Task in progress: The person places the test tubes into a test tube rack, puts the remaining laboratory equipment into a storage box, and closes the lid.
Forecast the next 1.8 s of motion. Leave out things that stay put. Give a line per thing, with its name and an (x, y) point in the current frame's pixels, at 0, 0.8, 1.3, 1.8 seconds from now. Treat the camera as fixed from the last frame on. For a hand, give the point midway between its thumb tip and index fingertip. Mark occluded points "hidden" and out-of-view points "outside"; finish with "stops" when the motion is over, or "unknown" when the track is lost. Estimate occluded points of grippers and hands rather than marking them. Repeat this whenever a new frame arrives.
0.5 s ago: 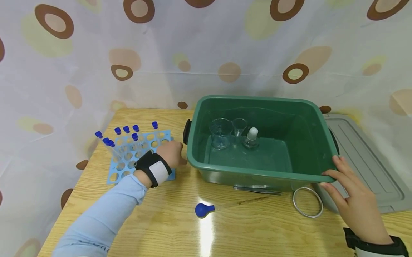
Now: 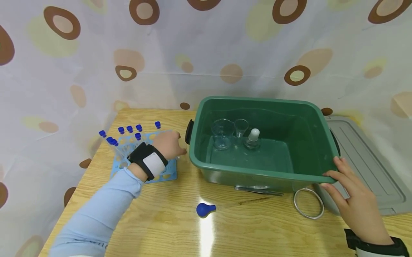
small glass beaker: (182, 145) (174, 128) (179, 118) (208, 111)
left hand: (189, 145) (181, 128) (186, 114) (213, 108)

